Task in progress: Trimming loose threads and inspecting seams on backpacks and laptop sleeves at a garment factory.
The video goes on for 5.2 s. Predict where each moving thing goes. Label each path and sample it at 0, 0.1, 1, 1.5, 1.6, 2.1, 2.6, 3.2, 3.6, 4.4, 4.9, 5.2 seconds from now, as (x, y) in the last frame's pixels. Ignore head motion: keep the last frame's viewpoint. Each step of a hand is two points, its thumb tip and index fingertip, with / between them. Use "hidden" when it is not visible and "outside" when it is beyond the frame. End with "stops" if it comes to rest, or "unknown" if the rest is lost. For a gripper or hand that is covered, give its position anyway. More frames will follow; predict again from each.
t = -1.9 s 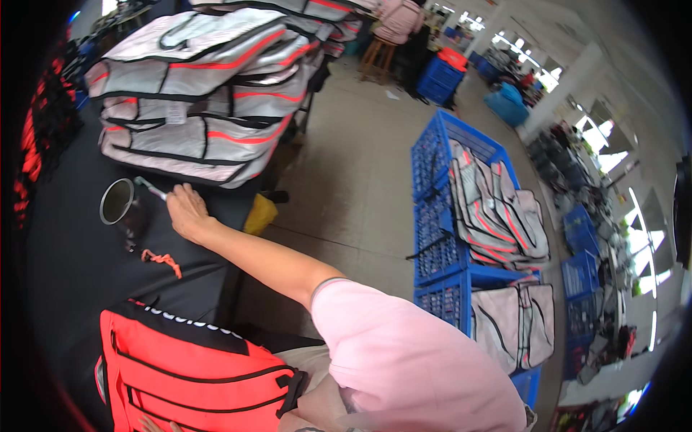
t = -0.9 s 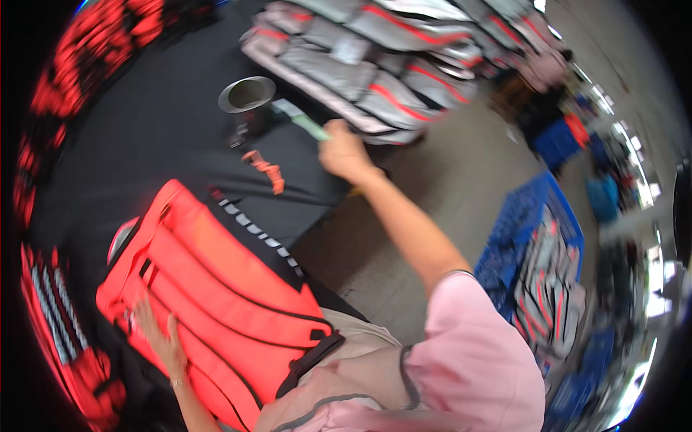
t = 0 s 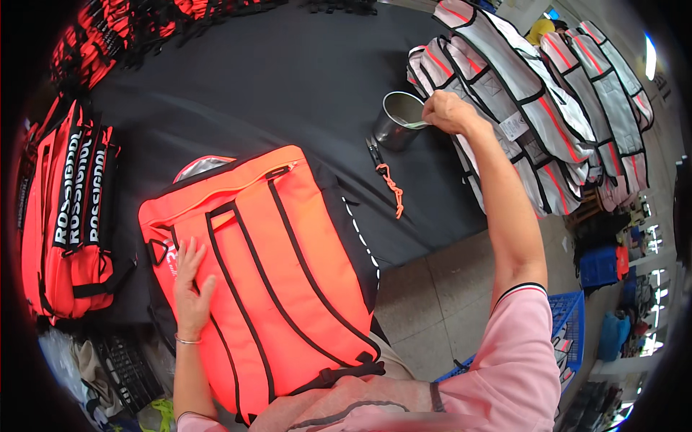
neon red backpack with black trim: (265, 279) (265, 282) (223, 267) (228, 270) (228, 270) (227, 293) (222, 299) (228, 296) (227, 304) (234, 314) (226, 317) (225, 315)
green and white toothbrush: (419, 123) (421, 125) (441, 114) (464, 122) (441, 129) (315, 220) (329, 229) (328, 230) (321, 241) (275, 231) (256, 220) (244, 215)
left hand: (215, 277)/(199, 245) (190, 284)/(182, 257) (129, 345)/(101, 283) (297, 183)/(276, 133) (311, 186)/(287, 136) (293, 265)/(282, 238) (296, 268)/(285, 242) (294, 271)/(286, 245) (301, 293)/(292, 266) (233, 262)/(223, 231) stops
right hand: (431, 111)/(430, 113) (430, 117)/(429, 120) (454, 115)/(457, 112) (485, 137)/(483, 128) (465, 151)/(462, 140) (356, 223)/(349, 211) (364, 231)/(365, 229) (367, 231)/(365, 230) (358, 242)/(354, 238) (319, 235)/(305, 226) (295, 226)/(288, 222) (275, 219)/(269, 213)

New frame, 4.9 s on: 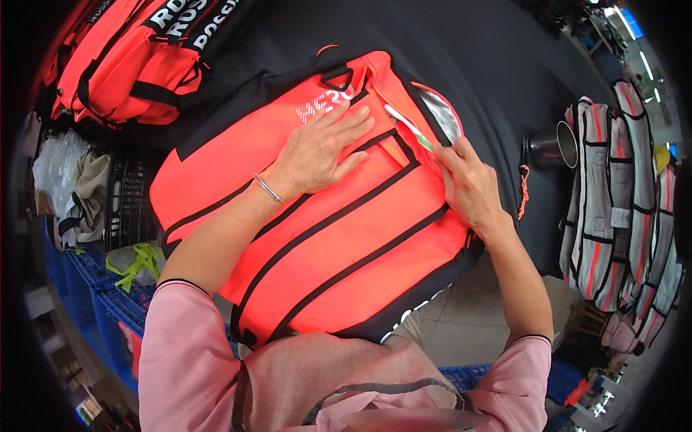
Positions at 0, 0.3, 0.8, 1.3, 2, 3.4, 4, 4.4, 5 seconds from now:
neon red backpack with black trim: (319, 205) (320, 202) (315, 203) (322, 203) (331, 208) (338, 205) (325, 207) (339, 203) (316, 219)
green and white toothbrush: (417, 134) (409, 121) (422, 144) (452, 188) (437, 170) (456, 202) (403, 117) (476, 202) (558, 214)
left hand: (363, 155)/(370, 120) (365, 153)/(369, 121) (364, 154)/(368, 124) (361, 149)/(372, 119) (367, 212)/(380, 208) (364, 201)/(377, 199) (368, 207)/(382, 204) (353, 194)/(366, 191) (265, 117)/(294, 100)
right hand: (444, 164)/(439, 156) (431, 145)/(429, 136) (449, 172)/(444, 160) (480, 214)/(476, 199) (462, 200)/(459, 188) (474, 230)/(472, 221) (420, 144)/(419, 137) (489, 219)/(486, 213) (561, 227)/(564, 219)

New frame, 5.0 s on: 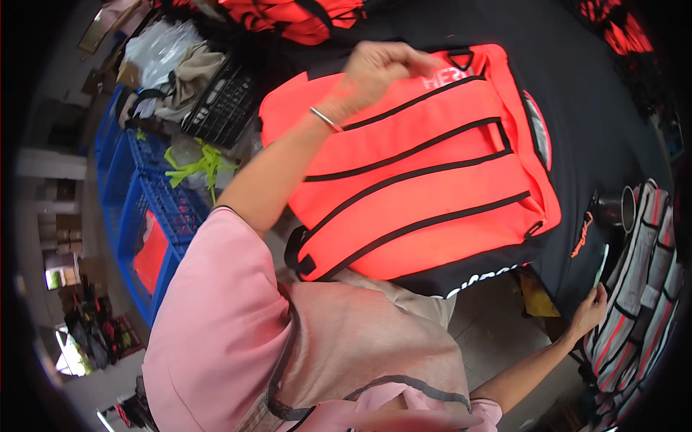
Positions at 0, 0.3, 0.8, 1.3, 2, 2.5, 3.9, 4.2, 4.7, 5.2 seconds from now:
neon red backpack with black trim: (416, 173) (416, 173) (407, 164) (437, 161) (553, 26) (420, 121) outside outside outside outside
left hand: (405, 67)/(435, 64) (286, 63)/(291, 53) (312, 105)/(312, 109) (347, 106)/(342, 92) outside (293, 34)/(290, 25) unknown
right hand: (596, 288)/(601, 283) (597, 280)/(607, 278) (514, 246)/(509, 235) (556, 232)/(574, 211) unknown

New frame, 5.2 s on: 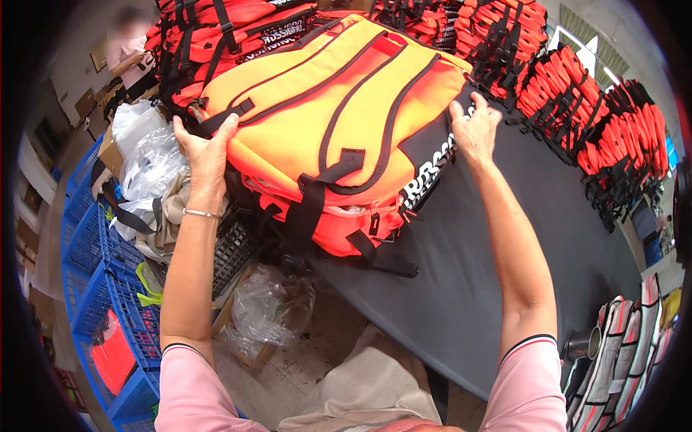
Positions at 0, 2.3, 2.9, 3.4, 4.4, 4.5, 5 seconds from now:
neon red backpack with black trim: (337, 108) (402, 101) stops
thread snips with orange cord: (560, 358) (560, 358) (560, 358) (560, 358) (557, 343) (555, 343) (558, 352)
left hand: (232, 116)/(178, 117) (245, 215)/(235, 195) (299, 274)/(304, 263) (406, 330)/(417, 327) (410, 279)/(379, 247) (407, 276)/(379, 244) (388, 285)/(375, 242)

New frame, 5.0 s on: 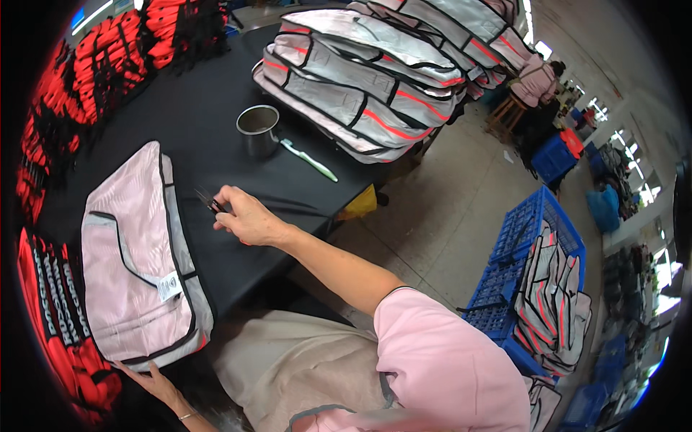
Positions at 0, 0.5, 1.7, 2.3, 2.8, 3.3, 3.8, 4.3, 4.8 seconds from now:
thread snips with orange cord: (215, 205) (207, 302) (55, 269) hidden (48, 145) (200, 300) (143, 338) (154, 294) (194, 313)
inside-out bag with pale pink lining: (141, 259) (143, 314) (71, 295) (57, 262) (73, 259) (152, 283) (162, 277) (163, 301) (168, 291)
left hand: (144, 358)/(115, 360) (197, 386)/(190, 382) (94, 304)/(90, 286) (46, 259)/(50, 270) (74, 290)/(85, 291) (166, 336)/(154, 318) (171, 320)/(166, 321) (152, 326)/(100, 329) (147, 346)/(132, 335)
right hand: (221, 221)/(219, 211) (202, 311)/(197, 301) (73, 282)/(68, 259) (40, 239)/(48, 220) (61, 174)/(63, 154) (213, 313)/(201, 299) (147, 323)/(140, 311) (153, 267)/(144, 270) (188, 285)/(182, 287)

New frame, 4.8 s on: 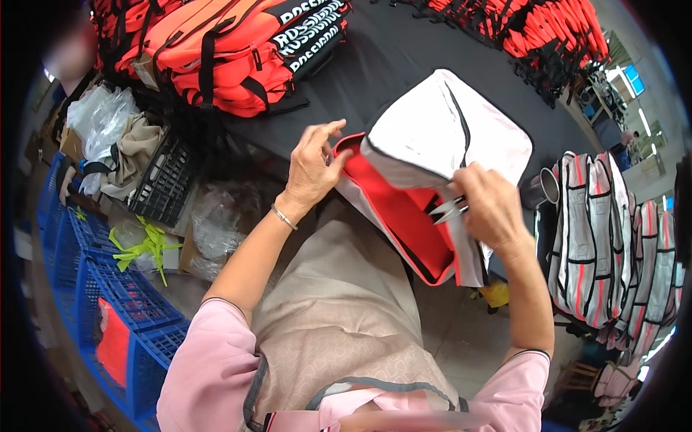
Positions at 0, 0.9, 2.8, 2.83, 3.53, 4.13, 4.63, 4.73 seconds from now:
thread snips with orange cord: (454, 207) (434, 188) (416, 214) (415, 214) (427, 219) (416, 217) stops
inside-out bag with pale pink lining: (438, 167) (437, 178) (429, 180) stops
left hand: (337, 146)/(339, 125) (379, 208)/(386, 187) (378, 217)/(388, 199) stops
right hand: (462, 190)/(462, 186) (430, 195)/(435, 177) (417, 222)/(429, 214) (417, 222)/(428, 213) (423, 224)/(432, 217) (416, 225)/(427, 218) stops

